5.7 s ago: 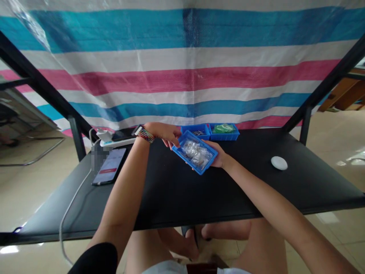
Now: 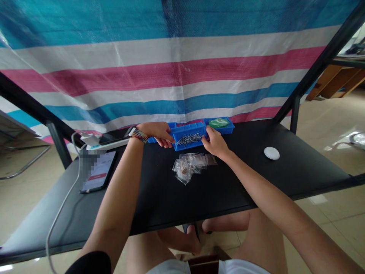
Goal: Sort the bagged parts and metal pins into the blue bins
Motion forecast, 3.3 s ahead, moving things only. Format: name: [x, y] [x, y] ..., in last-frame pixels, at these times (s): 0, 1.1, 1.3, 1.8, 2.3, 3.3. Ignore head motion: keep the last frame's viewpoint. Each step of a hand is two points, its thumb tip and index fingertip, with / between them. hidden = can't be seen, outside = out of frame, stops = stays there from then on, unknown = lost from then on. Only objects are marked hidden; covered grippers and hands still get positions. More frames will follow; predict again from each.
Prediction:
blue plastic bin: [189, 136] [190, 136] [190, 135] [190, 126] [189, 126] [190, 130]
bunch of metal pins: [189, 139] [188, 151] stops
left hand: [178, 146]/[171, 146] [181, 141]/[172, 147] [183, 138]/[173, 144] [179, 118]/[176, 128] unknown
right hand: [204, 136]/[202, 134] [204, 139]/[202, 137] [204, 138]/[202, 137] [202, 132]/[205, 130] [199, 131]/[202, 123] [201, 135]/[200, 132]

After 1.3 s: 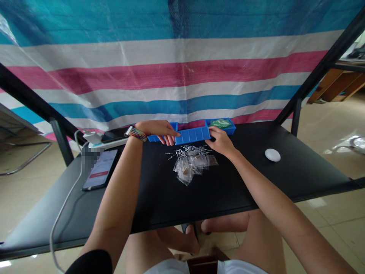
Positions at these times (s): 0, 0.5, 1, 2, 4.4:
blue plastic bin: [192, 135] [192, 126] [191, 126] [192, 130] [195, 128]
left hand: [185, 137]/[174, 144] [181, 118]/[177, 128] unknown
right hand: [206, 138]/[203, 137] [203, 132]/[207, 131] [201, 132]/[203, 123] [202, 135]/[202, 133] [204, 135]/[203, 128]

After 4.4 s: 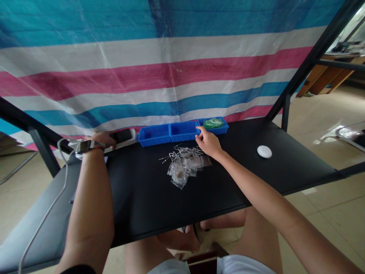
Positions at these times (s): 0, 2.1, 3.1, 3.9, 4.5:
blue plastic bin: [213, 126] hidden [192, 140] [192, 138] [196, 135]
bunch of green bags of parts: [213, 123] hidden [193, 144] [195, 157] [197, 159]
left hand: [113, 147]/[117, 137] [181, 127]/[182, 130] [188, 150]/[179, 145] [185, 155]/[179, 145] [169, 149]/[177, 145]

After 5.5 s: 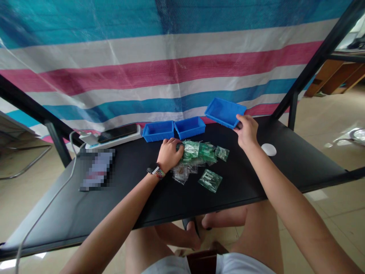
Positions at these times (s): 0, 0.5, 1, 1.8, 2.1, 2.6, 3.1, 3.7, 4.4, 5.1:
blue plastic bin: [225, 113] [221, 123] [217, 125] stops
bunch of clear bags of parts: [184, 173] [184, 173] [184, 173] [184, 173] [184, 173] [186, 176] [188, 178] [198, 175] [186, 172] [197, 181]
bunch of metal pins: [186, 149] [186, 149] [186, 149] [186, 149] [186, 149] [186, 149] [186, 149] hidden hidden [180, 189]
bunch of green bags of parts: [198, 153] [198, 153] [198, 153] [198, 153] [196, 154] [194, 160] [196, 155] [191, 154] stops
green bag of parts: [210, 180] [210, 180] [210, 180] [210, 180] [210, 180] [214, 172] [216, 168] hidden hidden hidden
left hand: [182, 145]/[183, 144] [182, 145]/[185, 144] [182, 145]/[185, 137] [184, 143]/[187, 140] [189, 145]/[191, 141] [187, 167]/[188, 149] [190, 184]/[191, 158] [199, 171]/[199, 151] [176, 154]/[183, 145] [194, 164]/[193, 157]
right hand: [236, 116]/[242, 121] [232, 118]/[235, 119] [227, 122]/[226, 119] [228, 119]/[232, 114] [204, 152]/[201, 135] [200, 161]/[193, 149] [216, 163]/[218, 146] [209, 149]/[202, 137] [199, 170]/[191, 159] [198, 155]/[190, 142]

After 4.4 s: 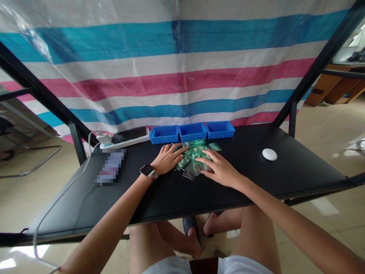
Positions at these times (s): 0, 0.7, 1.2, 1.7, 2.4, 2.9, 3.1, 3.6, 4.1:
bunch of clear bags of parts: [192, 171] [202, 179] [215, 161] [224, 160] [224, 159] [211, 165] stops
bunch of metal pins: hidden [187, 183] [188, 182] [185, 172] [180, 175] stops
left hand: [182, 155]/[189, 147] [199, 165]/[198, 158] [196, 169]/[203, 151] [190, 153]/[199, 148] [185, 156]/[185, 156] [186, 153]/[186, 143] [188, 151]/[186, 144] [188, 156]/[189, 148] [183, 153]/[182, 147]
right hand: [203, 170]/[196, 160] [203, 157]/[195, 145] [196, 198]/[188, 171] [194, 174]/[189, 163] [200, 159]/[188, 151] [197, 152]/[192, 142] [192, 149]/[190, 141] [192, 156]/[189, 148] [202, 148]/[198, 139]

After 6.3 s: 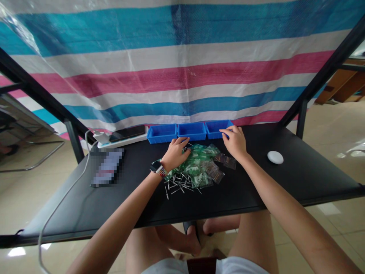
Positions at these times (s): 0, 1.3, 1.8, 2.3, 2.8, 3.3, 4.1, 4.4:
small green bag of parts: hidden [211, 148] [207, 140] [191, 149] [194, 149] stops
left hand: [189, 149]/[191, 139] [175, 146]/[177, 149] [180, 147]/[179, 149] [193, 154]/[187, 157] [193, 154]/[189, 154] [185, 147]/[186, 155] [189, 151]/[186, 152] [185, 148]/[183, 152]
right hand: [224, 133]/[219, 131] [212, 151]/[212, 147] [209, 141]/[211, 138] [199, 151]/[200, 150] [200, 148]/[202, 150] [200, 150]/[200, 149] stops

